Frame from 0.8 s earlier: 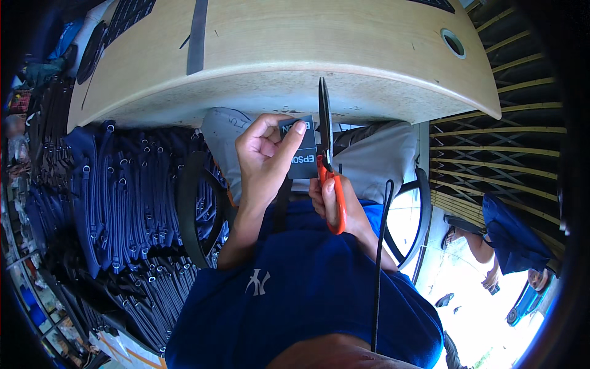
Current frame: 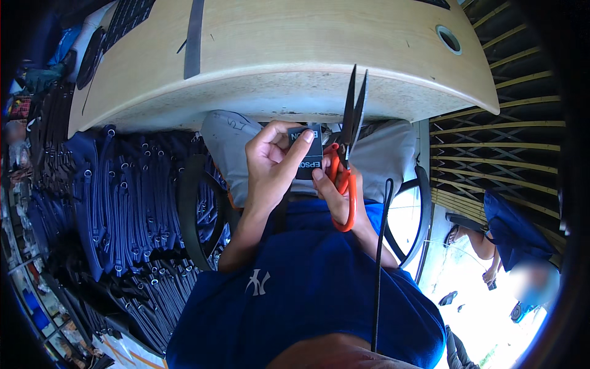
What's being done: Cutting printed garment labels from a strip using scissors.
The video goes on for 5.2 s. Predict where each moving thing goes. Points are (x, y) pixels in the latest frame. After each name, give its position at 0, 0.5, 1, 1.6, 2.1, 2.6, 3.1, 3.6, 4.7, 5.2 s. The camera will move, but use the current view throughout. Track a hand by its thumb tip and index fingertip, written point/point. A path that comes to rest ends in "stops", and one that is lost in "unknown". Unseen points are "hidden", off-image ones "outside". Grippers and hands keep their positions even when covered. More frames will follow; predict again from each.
orange-handled scissors: (345, 155) (337, 153) (333, 155) (330, 156) (329, 153) (335, 153) (328, 160) (327, 162) (322, 164) (322, 164)
black EPSON label strip: (306, 152) (300, 146) (298, 147) (299, 145) (297, 145) (299, 136) (307, 139) (306, 137) (301, 134) (300, 134)
left hand: (308, 135)/(306, 129) (306, 149)/(297, 150) (305, 149)/(304, 135) (302, 147)/(303, 137) (299, 147)/(300, 138) (301, 138)/(301, 132) (312, 137)/(310, 131) (314, 135)/(312, 128) (307, 133)/(305, 130) (305, 133)/(302, 130)
right hand: (312, 173)/(320, 173) (311, 170)/(321, 171) (317, 170)/(318, 171) (316, 170)/(315, 169) (320, 168)/(316, 168) (327, 172)/(317, 169) (320, 177)/(312, 174) (316, 181)/(310, 177) stops

